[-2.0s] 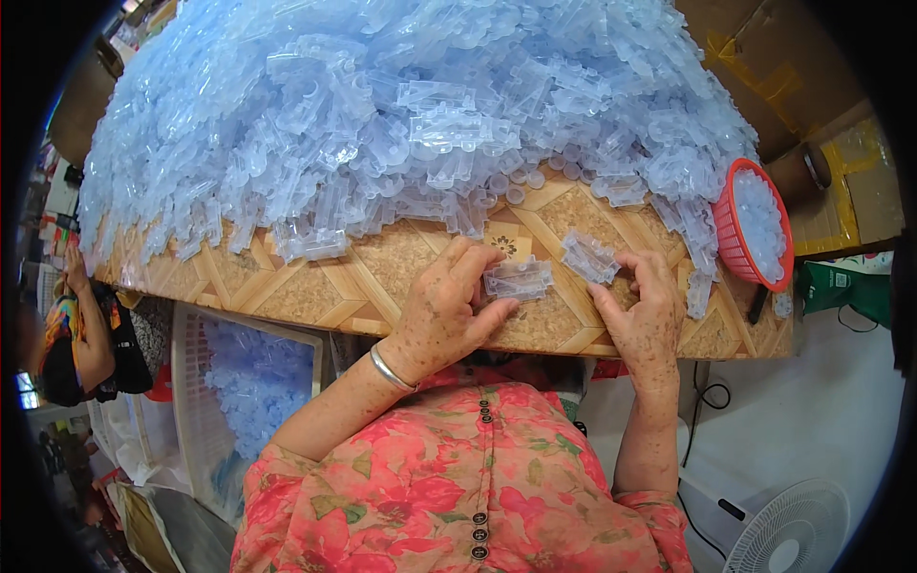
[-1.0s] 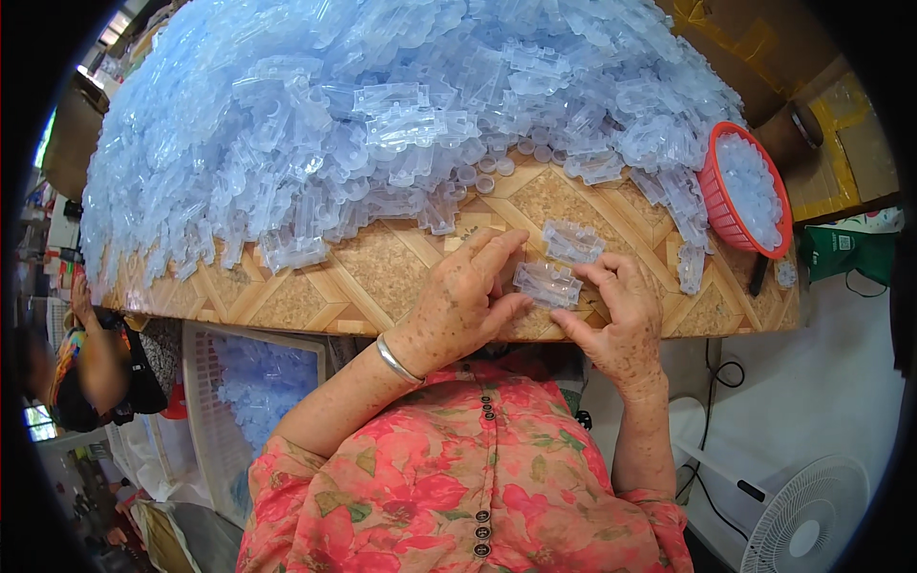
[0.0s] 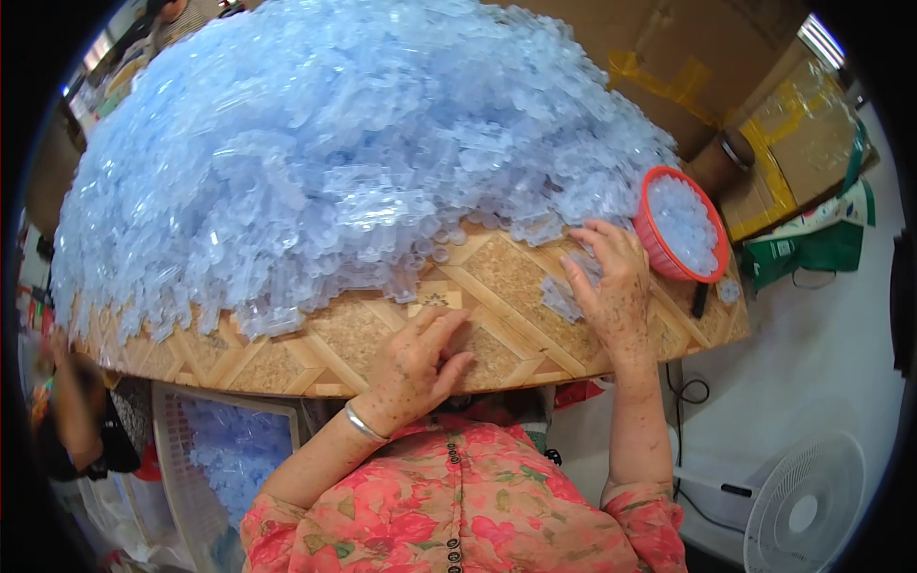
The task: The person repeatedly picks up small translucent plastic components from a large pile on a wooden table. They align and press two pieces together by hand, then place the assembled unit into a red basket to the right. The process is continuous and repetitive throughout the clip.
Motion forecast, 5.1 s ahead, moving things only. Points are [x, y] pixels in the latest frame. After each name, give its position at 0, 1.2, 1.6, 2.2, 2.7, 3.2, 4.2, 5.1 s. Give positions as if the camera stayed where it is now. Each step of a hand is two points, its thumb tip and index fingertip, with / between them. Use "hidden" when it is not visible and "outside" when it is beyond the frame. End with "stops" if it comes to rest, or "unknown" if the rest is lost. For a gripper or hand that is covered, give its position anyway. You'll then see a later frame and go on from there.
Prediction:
translucent plastic shell half: hidden [477, 345] [478, 348] [470, 337] [476, 332] [584, 276] stops
translucent plastic shell half: [632, 306] [632, 306] [632, 306] [632, 306] [632, 306] [614, 320] [577, 348] [622, 275]
left hand: [463, 356]/[465, 314] [467, 355]/[460, 295] [471, 359]/[459, 327] stops
right hand: [565, 264]/[577, 234] [524, 346]/[501, 348] [536, 331]/[514, 325] [603, 305]/[602, 290] [494, 359]/[490, 336] [597, 302]/[612, 282] [573, 371]/[591, 344] [605, 269]/[617, 253]

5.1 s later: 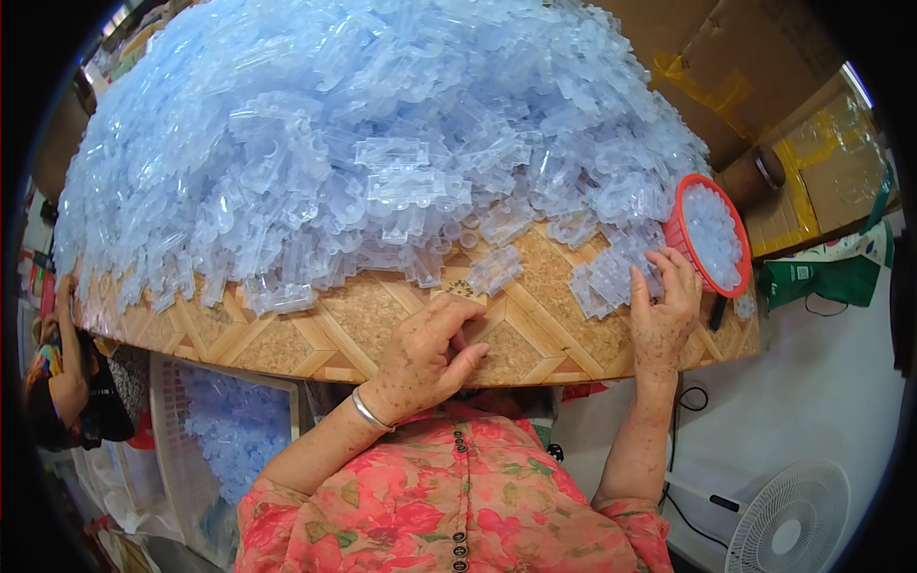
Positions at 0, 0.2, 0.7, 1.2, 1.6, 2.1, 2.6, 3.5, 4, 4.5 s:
translucent plastic shell half: [494, 269] [494, 269] [494, 269] [494, 269] [494, 269] [497, 264] [568, 263] [555, 326] [527, 342] [519, 351]
translucent plastic shell half: hidden hidden [458, 212] [515, 298] [500, 309] [498, 321] [506, 315] [496, 313] stops
left hand: [478, 343]/[480, 312] [480, 345]/[483, 313] [485, 343]/[486, 304] [484, 347]/[485, 285] [484, 347]/[485, 287] [488, 350]/[476, 274] [493, 353]/[500, 295] [471, 333]/[475, 299] [472, 334]/[477, 302] [479, 339]/[477, 318]
right hand: [633, 271]/[646, 257] [553, 259]/[561, 235] [455, 212]/[444, 190] [510, 327]/[524, 314] [513, 344]/[524, 302] [492, 282]/[514, 238] [601, 264]/[564, 242] [576, 316]/[567, 295] [546, 339]/[548, 313] [524, 363]/[550, 336]

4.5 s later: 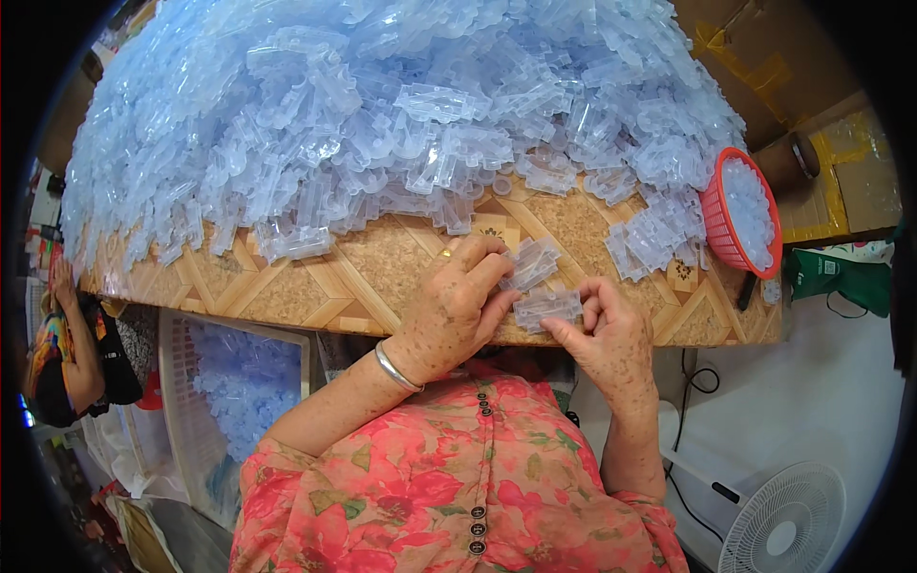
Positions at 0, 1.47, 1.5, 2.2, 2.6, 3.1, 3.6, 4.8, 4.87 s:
translucent plastic shell half: [547, 309] [515, 283] [515, 283] [518, 290] stops
translucent plastic shell half: [530, 265] [511, 278] [511, 278] [519, 284] [517, 285] [519, 288] stops
left hand: [507, 293]/[507, 271] [499, 270]/[520, 227] [498, 268]/[519, 227] [508, 276]/[535, 244] [511, 274]/[538, 247] [516, 279]/[538, 250] [517, 290]/[543, 255] [506, 289]/[536, 255] [505, 290]/[534, 254]
right hand: [552, 322]/[580, 297] [514, 319]/[537, 244] [513, 317]/[535, 243] [517, 319]/[543, 242] [515, 317]/[538, 242] [516, 320]/[543, 246] [512, 327]/[542, 249] [507, 321]/[549, 246] [506, 318]/[550, 244]

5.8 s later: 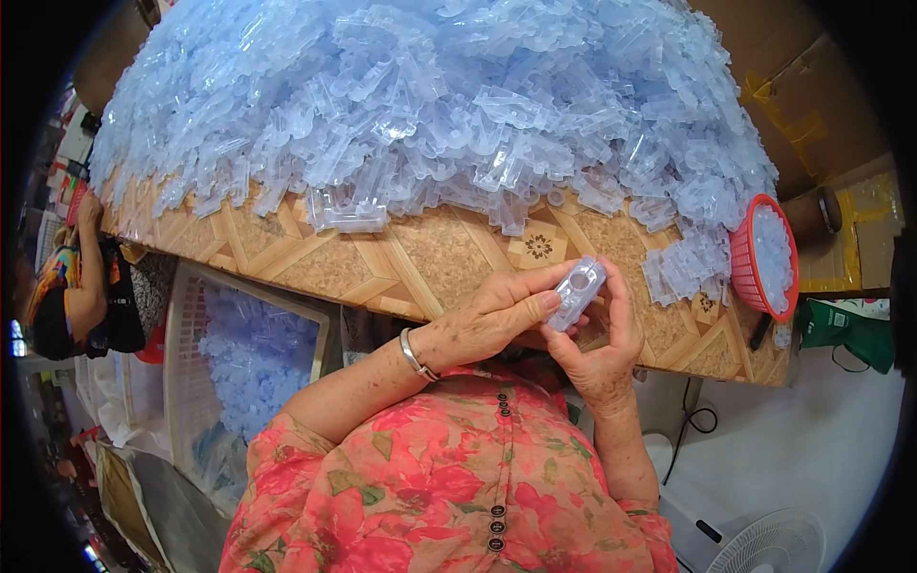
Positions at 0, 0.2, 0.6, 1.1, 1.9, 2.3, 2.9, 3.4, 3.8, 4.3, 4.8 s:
translucent plastic shell half: [575, 295] [575, 298] [574, 298] [571, 297] [569, 290] [563, 298] [558, 289] [560, 286] [560, 282] [581, 270] [561, 280]
translucent plastic shell half: [572, 294] [572, 296] [572, 296] [569, 296] [568, 289] [563, 297] [558, 288] [560, 285] [561, 281] [581, 269] [561, 278]
left hand: [560, 294]/[585, 266] [560, 301]/[587, 266] [557, 310]/[583, 264] [552, 316]/[578, 265] [560, 325]/[576, 263] [550, 313]/[566, 271] [546, 307]/[555, 269] [553, 310]/[557, 259] [554, 306]/[557, 260] [574, 303]/[577, 251] [547, 289]/[562, 252]
right hand: [539, 323]/[597, 257] [541, 327]/[596, 262] [541, 326]/[598, 263] [540, 326]/[597, 265] [546, 317]/[594, 266] [567, 320]/[582, 283] [570, 305]/[584, 267] [770, 280]/[777, 277] [716, 283]/[722, 269] [541, 290]/[613, 230] [574, 299]/[588, 256]

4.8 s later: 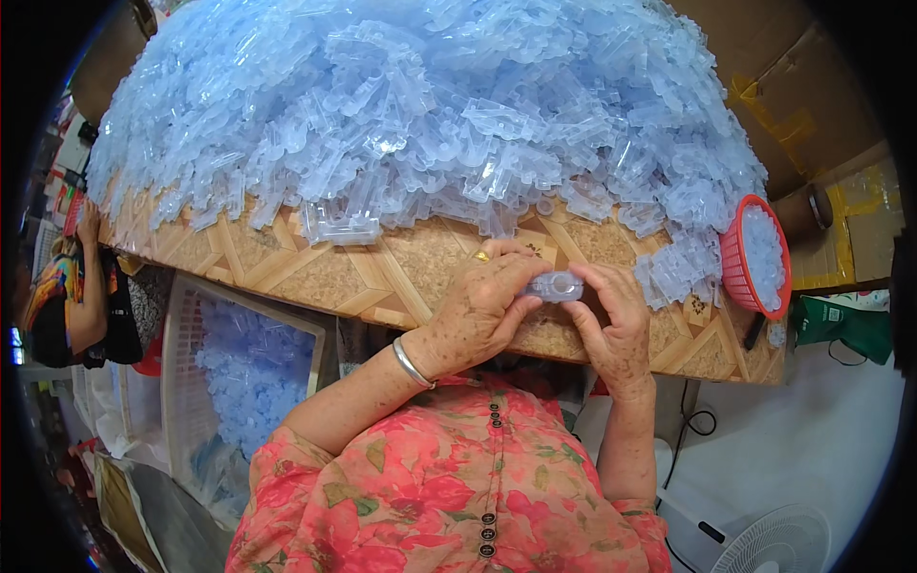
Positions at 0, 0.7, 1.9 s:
right hand: [566, 306]/[577, 264] [556, 314]/[569, 287] [624, 309]/[622, 295]

